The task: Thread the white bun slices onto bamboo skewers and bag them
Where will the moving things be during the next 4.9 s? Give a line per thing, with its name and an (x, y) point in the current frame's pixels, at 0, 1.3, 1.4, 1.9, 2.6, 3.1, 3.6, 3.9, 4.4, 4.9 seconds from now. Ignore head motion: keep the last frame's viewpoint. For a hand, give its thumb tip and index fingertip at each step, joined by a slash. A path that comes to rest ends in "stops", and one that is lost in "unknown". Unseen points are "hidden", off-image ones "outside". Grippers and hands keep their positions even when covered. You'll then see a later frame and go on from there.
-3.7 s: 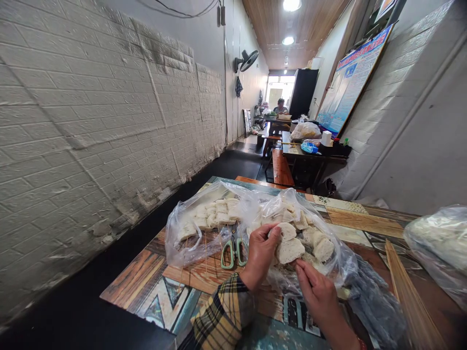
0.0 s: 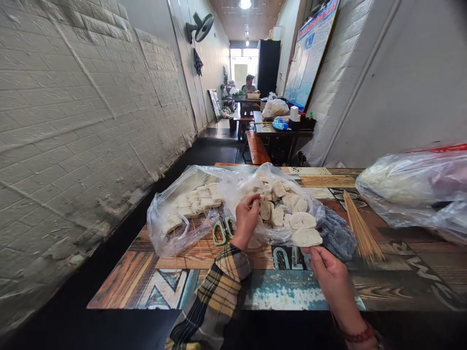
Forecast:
white bun slice: (265, 209) (273, 205) (274, 205) (283, 210) (276, 206) (281, 208) (279, 207) (281, 208) (278, 206) (281, 210)
left hand: (260, 201)/(262, 197) (273, 206)/(269, 194) (275, 206)/(269, 200) (280, 206)/(279, 206) (277, 210)/(273, 196) (282, 210)/(277, 205) (281, 210)/(278, 204) (283, 211)/(281, 204) (280, 208)/(278, 202) (285, 212)/(283, 205)

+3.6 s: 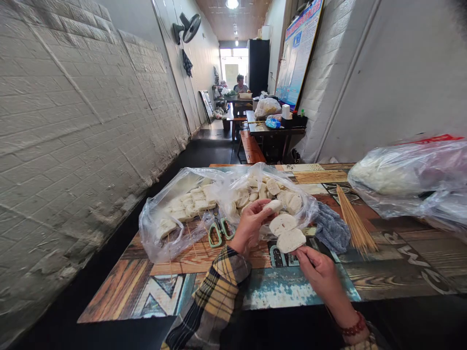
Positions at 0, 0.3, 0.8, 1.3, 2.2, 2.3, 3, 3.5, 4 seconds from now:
left hand: (274, 208)/(272, 203) (276, 210)/(275, 202) (274, 207)/(272, 201) (279, 210)/(277, 203) (273, 204)/(277, 202) (278, 208)/(281, 205) (273, 206)/(275, 204) (275, 207)/(278, 205) (280, 209)/(283, 207)

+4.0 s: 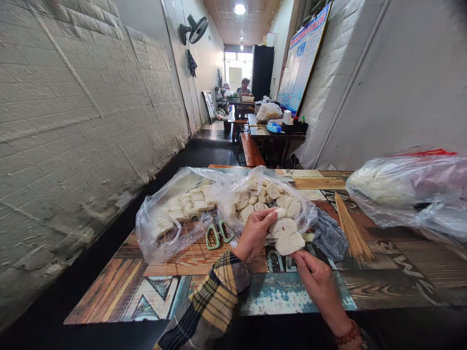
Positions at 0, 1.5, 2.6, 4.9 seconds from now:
bamboo skewer with white bun slices: (288, 239) (276, 233) (290, 220) (199, 201)
white bun slice: (279, 213) (269, 208) (283, 197) hidden
left hand: (281, 214)/(284, 211) (268, 207)/(270, 203) (265, 203)/(276, 208) (268, 214)/(273, 217)
right hand: (296, 255)/(289, 258) (288, 259)/(282, 258) (297, 235)/(289, 234) (212, 202)/(213, 208)

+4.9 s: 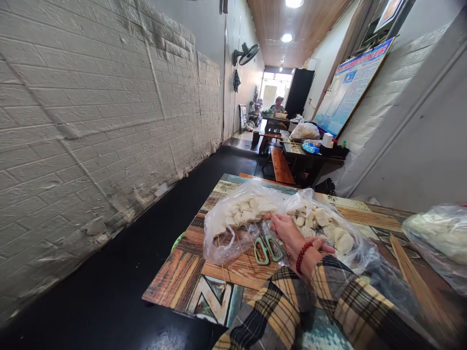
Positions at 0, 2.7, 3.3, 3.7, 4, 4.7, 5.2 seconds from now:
thin bamboo skewer: hidden hidden (428, 289) (429, 297) (424, 288) (427, 295) (430, 299)
right hand: (266, 212)/(264, 217) (331, 236)/(322, 230) (444, 333)/(442, 340) (451, 341)/outside (442, 329)/(443, 344) (447, 341)/(457, 348) (454, 342)/outside

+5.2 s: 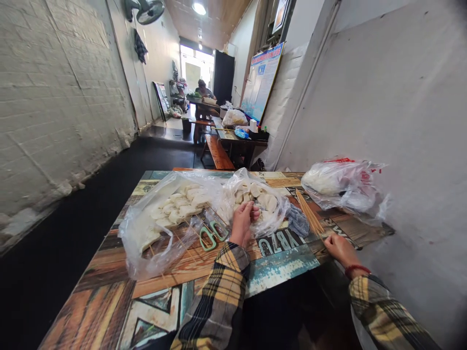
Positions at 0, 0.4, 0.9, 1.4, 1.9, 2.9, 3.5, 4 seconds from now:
thin bamboo skewer: (314, 223) (314, 218) (316, 213) (295, 215) (278, 216) (266, 202) (266, 215) (268, 207)
left hand: (255, 201)/(254, 205) (255, 201)/(255, 204) (257, 203)/(256, 207) (255, 205)/(256, 209) (254, 203)/(247, 199) (250, 201)/(247, 201) (241, 219)/(242, 222) (244, 216)/(238, 212)
right hand: (323, 239)/(327, 246) (319, 236)/(321, 233) (334, 231)/(327, 225) unknown

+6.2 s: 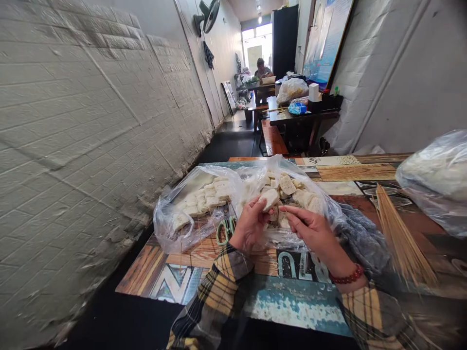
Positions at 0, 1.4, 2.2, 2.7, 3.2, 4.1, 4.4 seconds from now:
thin bamboo skewer: (285, 215) (282, 216) (286, 221) (284, 221) (282, 220) (291, 228) (291, 226)
white bun slice: (269, 199) (271, 201) (278, 206) (272, 206) (270, 206) (274, 214) (275, 214)
left hand: (270, 199)/(271, 197) (272, 201)/(271, 196) (280, 207)/(279, 201) (270, 203)/(276, 201) (269, 204)/(274, 199) (265, 211)/(276, 205) (267, 210)/(277, 206)
right hand: (286, 215)/(277, 210) (283, 220)/(275, 211) (283, 217)/(284, 226) (280, 219)/(279, 223) (283, 226)/(278, 222) (291, 235)/(285, 232) (291, 235)/(283, 232)

